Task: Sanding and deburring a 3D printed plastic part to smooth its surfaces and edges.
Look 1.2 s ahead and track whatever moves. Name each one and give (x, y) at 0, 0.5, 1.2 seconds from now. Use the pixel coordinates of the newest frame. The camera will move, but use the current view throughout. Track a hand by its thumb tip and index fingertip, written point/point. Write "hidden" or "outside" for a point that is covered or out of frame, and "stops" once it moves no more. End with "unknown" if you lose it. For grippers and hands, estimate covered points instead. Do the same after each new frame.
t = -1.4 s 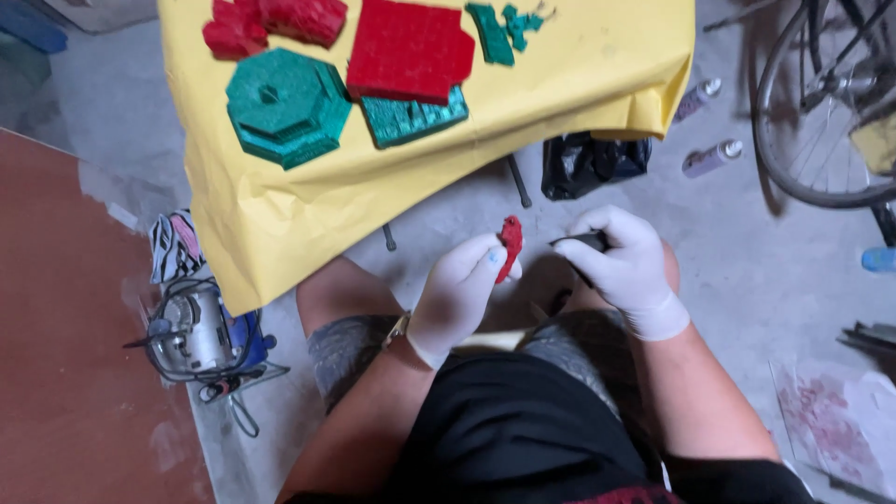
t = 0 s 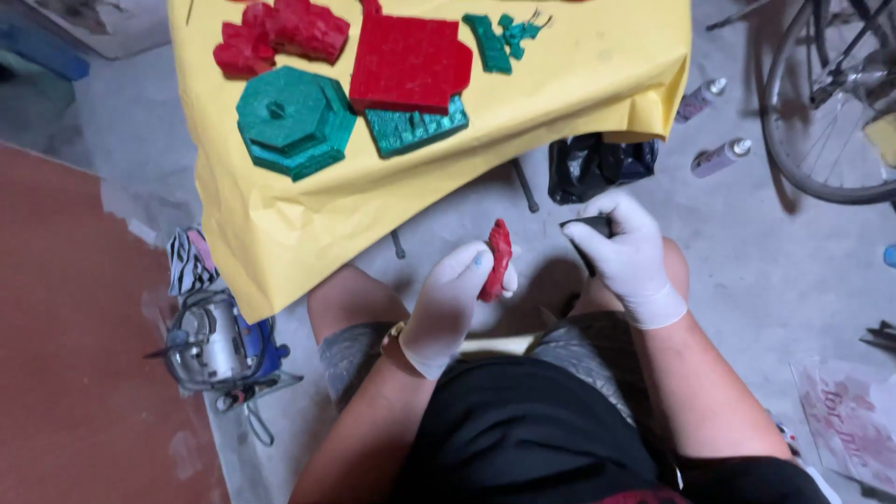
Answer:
dark sandpaper piece: (589, 228) (580, 242) (564, 249)
left hand: (488, 248)/(510, 261) (491, 264)/(517, 261) (487, 268)/(514, 279)
right hand: (571, 224)/(585, 215) (562, 242)/(581, 233) (543, 255)/(559, 243)

